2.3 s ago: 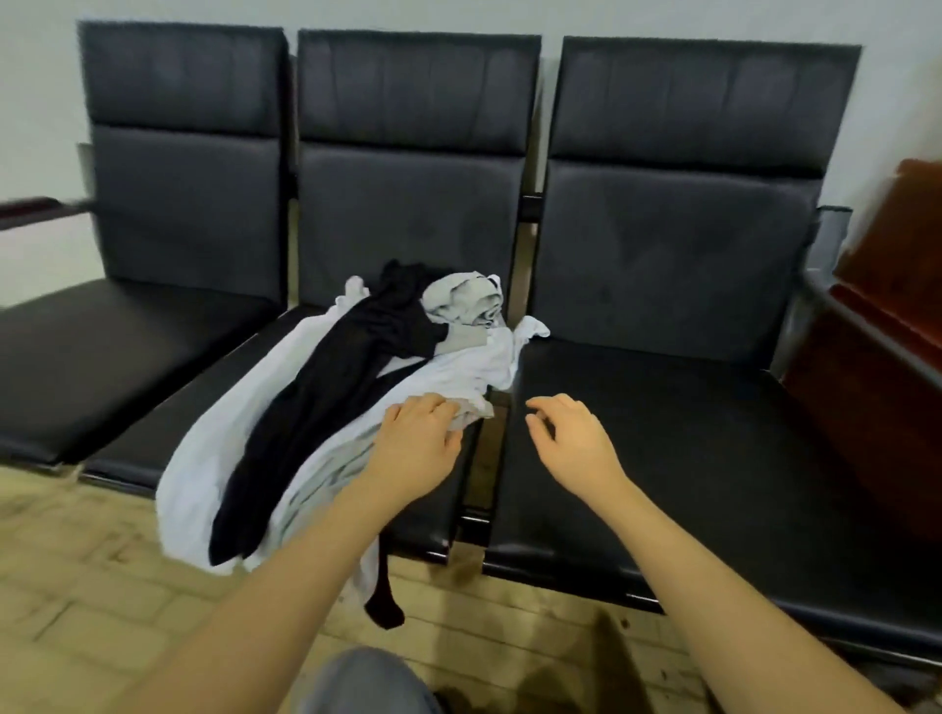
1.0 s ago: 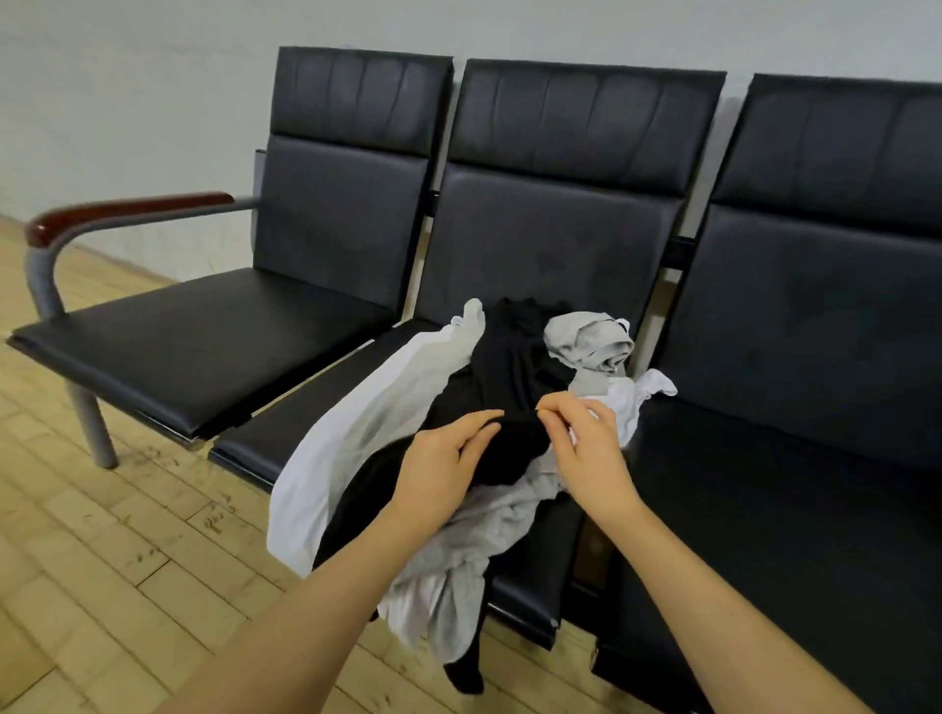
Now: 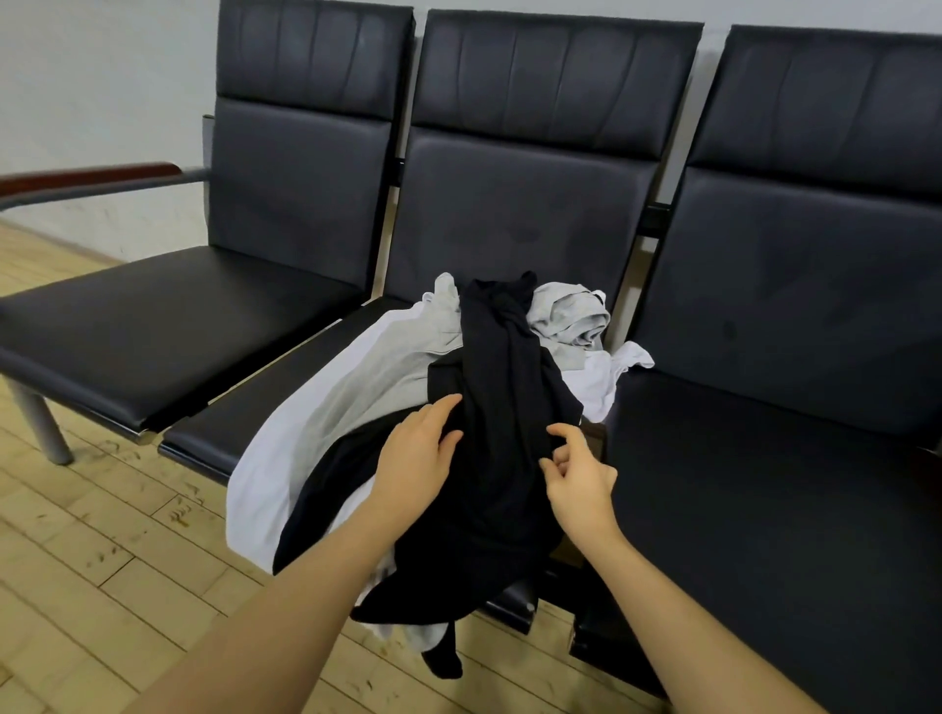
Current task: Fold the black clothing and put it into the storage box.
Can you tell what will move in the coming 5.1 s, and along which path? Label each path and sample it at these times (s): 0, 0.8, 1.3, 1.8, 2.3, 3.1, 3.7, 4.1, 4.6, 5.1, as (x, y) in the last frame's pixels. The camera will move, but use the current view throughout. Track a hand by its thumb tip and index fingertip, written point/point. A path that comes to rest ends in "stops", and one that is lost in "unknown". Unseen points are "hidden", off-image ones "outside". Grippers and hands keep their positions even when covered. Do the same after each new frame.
black shirt: (486, 456) (848, 500) outside (808, 625) (792, 607) (806, 579) (896, 625) (837, 614) (836, 610) (872, 639)
left hand: (458, 427)/(455, 389) (720, 322)/(737, 274) (897, 380)/(910, 337) (758, 523)/(750, 485) (750, 555)/(734, 510) (896, 677)/(905, 613) (881, 531)/(912, 526) (843, 527)/(846, 507) (858, 633)/(809, 595) (800, 530)/(803, 531)
right hand: (547, 461)/(545, 431) outside outside (825, 566)/(802, 553) (870, 581)/(835, 550) outside outside outside (866, 647)/(860, 595) outside

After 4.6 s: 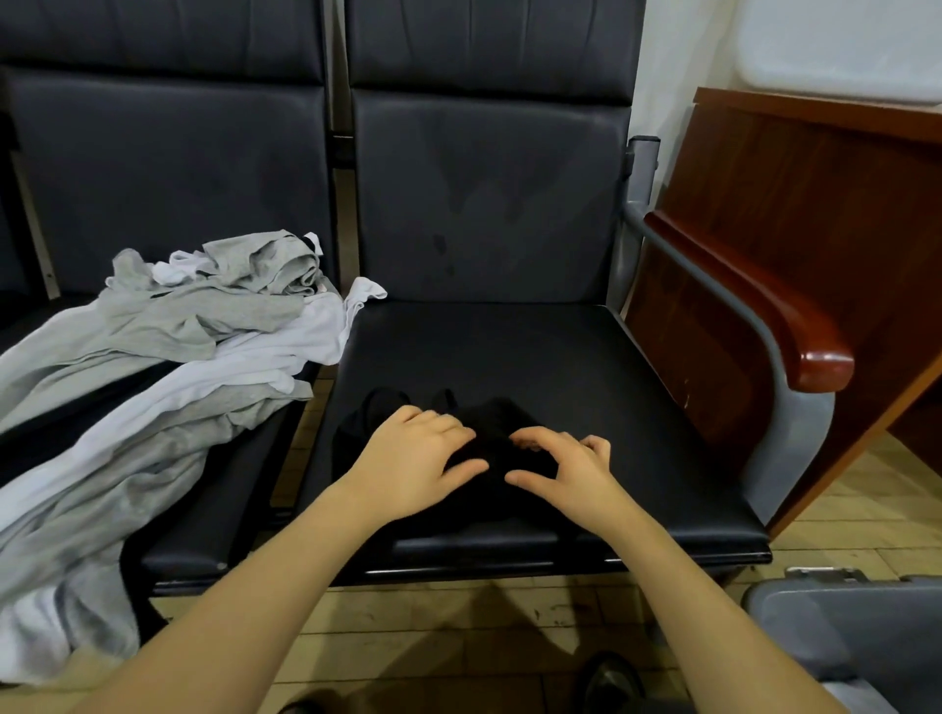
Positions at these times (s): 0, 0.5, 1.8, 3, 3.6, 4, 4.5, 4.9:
black shirt: (474, 449) (476, 460) (511, 469) (511, 525) (511, 521) (461, 520) (450, 491) (453, 518)
left hand: (484, 460)/(471, 446) (431, 396)/(438, 396) (474, 300)/(474, 295) (596, 443)/(595, 428) (519, 427)/(503, 384) (388, 429)/(394, 423) (330, 360)/(333, 354) (410, 431)/(412, 423)
right hand: (505, 468)/(504, 430) (538, 398)/(531, 406) (619, 335)/(614, 348) (656, 428)/(640, 414) (622, 424)/(598, 412) (507, 430)/(491, 438) (486, 396)/(487, 403) (438, 468)/(462, 447)

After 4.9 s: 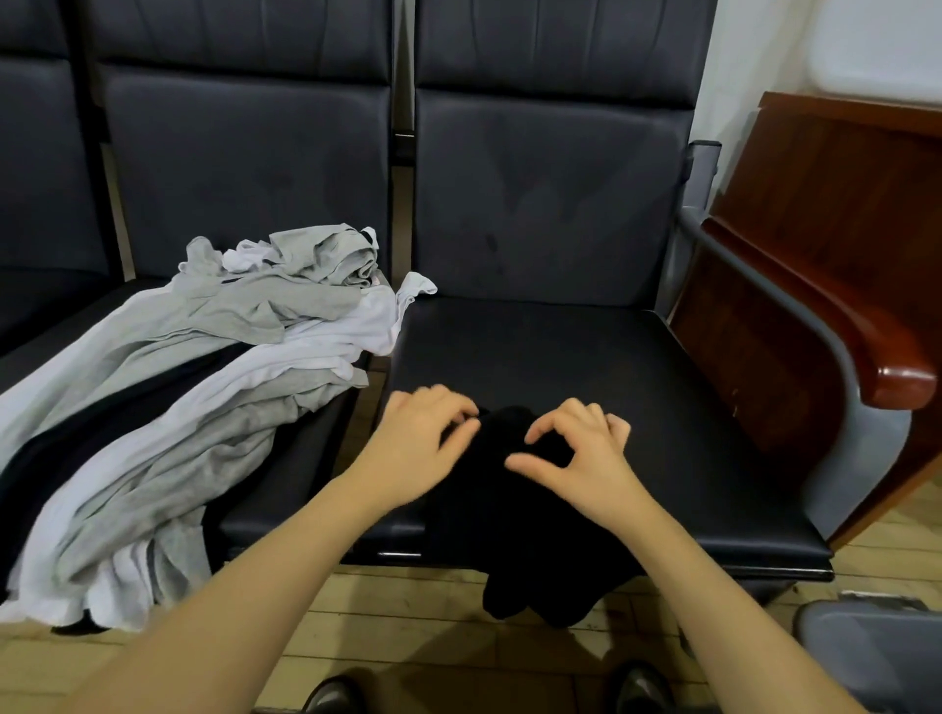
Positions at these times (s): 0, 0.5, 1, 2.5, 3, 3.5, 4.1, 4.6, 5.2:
black shirt: (515, 508) (541, 509) (538, 496) (514, 495) (556, 409) (622, 417) (581, 447) (591, 425) (626, 422)
left hand: (476, 421)/(475, 414) (476, 468)/(473, 473) (475, 363)/(469, 365) (449, 308)/(462, 296) (390, 47)/(408, 49) outside (412, 243)/(390, 225) (396, 167)/(389, 169) outside
right hand: (504, 458)/(525, 440) (567, 420)/(573, 439) (564, 402)/(574, 420) (633, 378)/(625, 338) (851, 91)/(830, 68) outside (793, 290)/(797, 277) (876, 210)/(860, 240) outside

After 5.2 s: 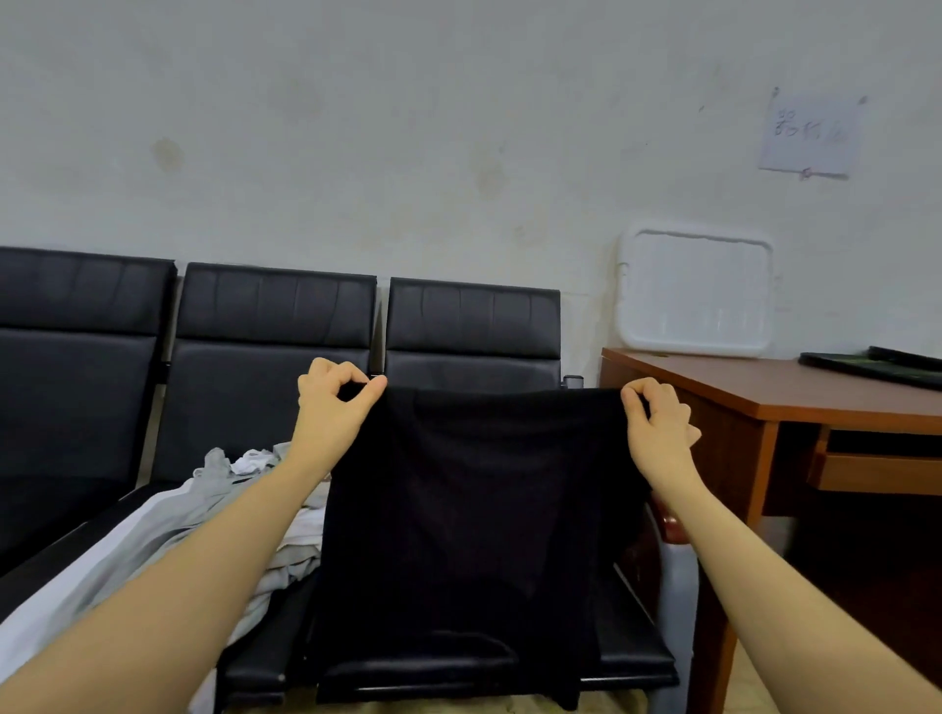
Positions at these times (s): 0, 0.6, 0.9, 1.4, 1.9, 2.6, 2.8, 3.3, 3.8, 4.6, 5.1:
black shirt: (474, 530) (489, 587) (467, 652) (458, 657) (456, 664) (463, 666) (464, 667) (467, 665) (465, 656) (511, 673) (509, 673)
left hand: (384, 378)/(375, 394) (381, 418)/(371, 423) (383, 515)/(375, 518) (358, 577)/(365, 574) (376, 591)/(378, 587) (361, 593)/(363, 586) (353, 605)/(352, 580) (334, 587)/(347, 578) (374, 549)/(381, 546) (470, 581)/(469, 581) (463, 580)/(462, 582)
right hand: (631, 387)/(619, 398) (615, 423)/(609, 426) (544, 522)/(550, 517) (532, 574)/(535, 575) (457, 583)/(458, 578) (452, 591)/(447, 570) (454, 590)/(448, 570) (459, 586)/(452, 572) (457, 594)/(452, 575) (576, 596)/(580, 591) (583, 600)/(579, 579)

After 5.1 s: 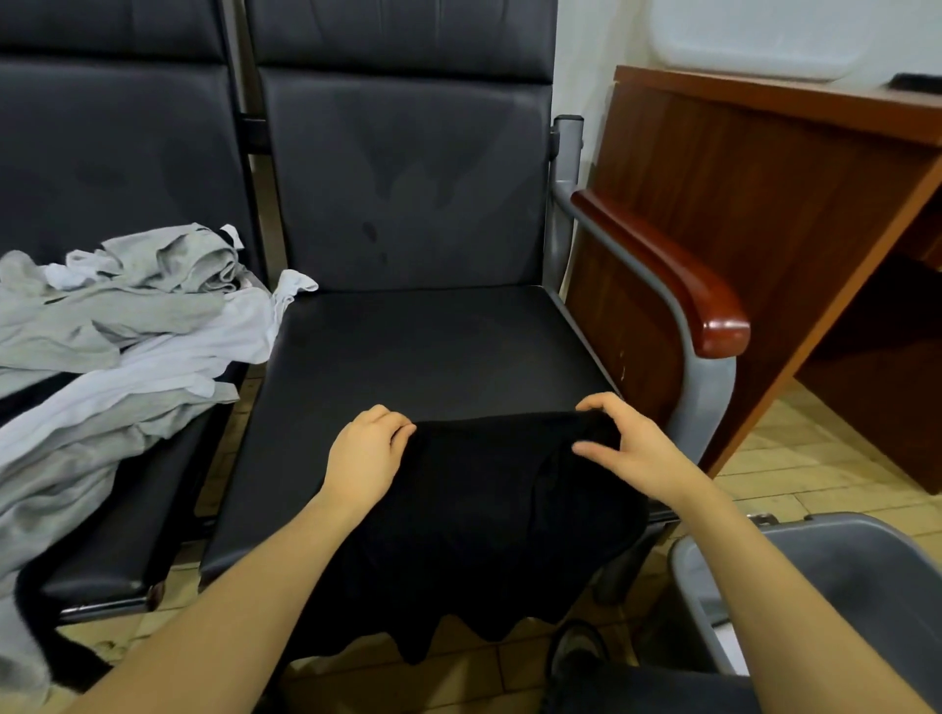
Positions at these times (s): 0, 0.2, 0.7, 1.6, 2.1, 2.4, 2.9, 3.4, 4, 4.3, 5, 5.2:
black shirt: (474, 530) (472, 534) (465, 547) (418, 472) (417, 478) (412, 491) (420, 521) (431, 475) (437, 378) (430, 399) (431, 441) (431, 440)
left hand: (407, 422)/(408, 422) (406, 422)/(407, 421) (308, 363)/(317, 371) outside (73, 197)/(69, 210) (108, 175)/(110, 181) (163, 283)/(167, 280) (299, 311)/(297, 312) (321, 223)/(320, 229) (303, 240)/(308, 241) (278, 389)/(271, 427) (270, 416)/(266, 465)
right hand: (575, 440)/(571, 414) (588, 444)/(577, 420) (595, 399)/(581, 389) (854, 112)/(788, 115) (730, 205)/(717, 214) (705, 185)/(678, 184) (660, 296)/(646, 285) (537, 310)/(532, 309) (522, 229)/(518, 230) (530, 250)/(521, 246) (572, 379)/(560, 370) (570, 416)/(569, 415)

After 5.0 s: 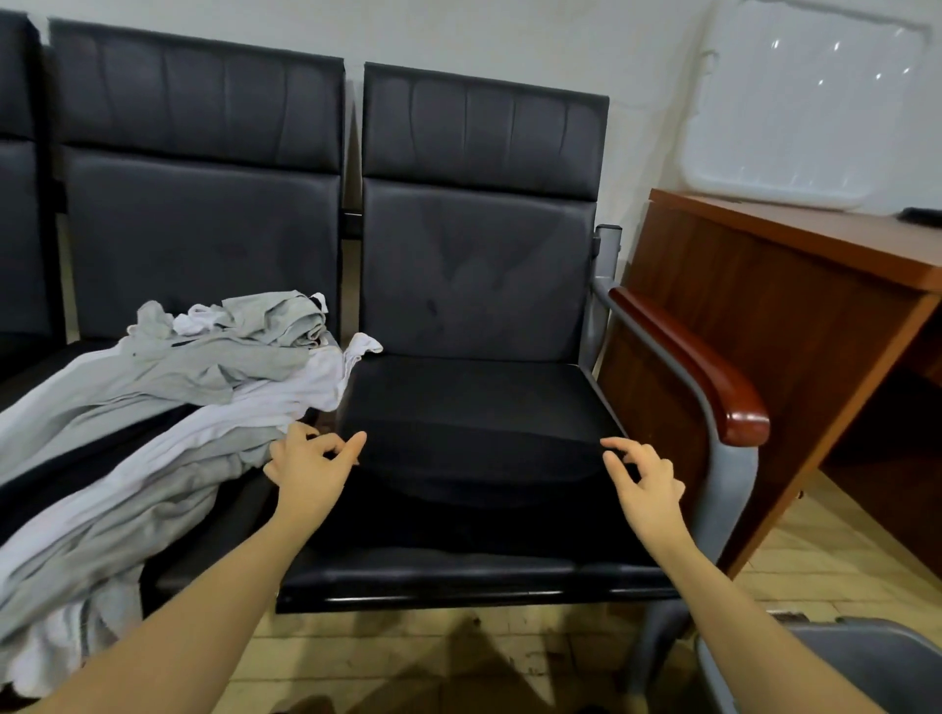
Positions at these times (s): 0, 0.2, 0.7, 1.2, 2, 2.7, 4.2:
left hand: (361, 434)/(351, 466) (353, 456)/(344, 498) (464, 509)/(447, 470) (425, 517)/(425, 498) (412, 530)/(417, 526) (450, 506)/(451, 507) (343, 451)/(338, 427)
right hand: (609, 451)/(598, 442) (605, 484)/(604, 483) (549, 511)/(561, 479) (475, 520)/(471, 507) (495, 538)/(492, 520) (511, 519)/(505, 511) (473, 477)/(473, 447)

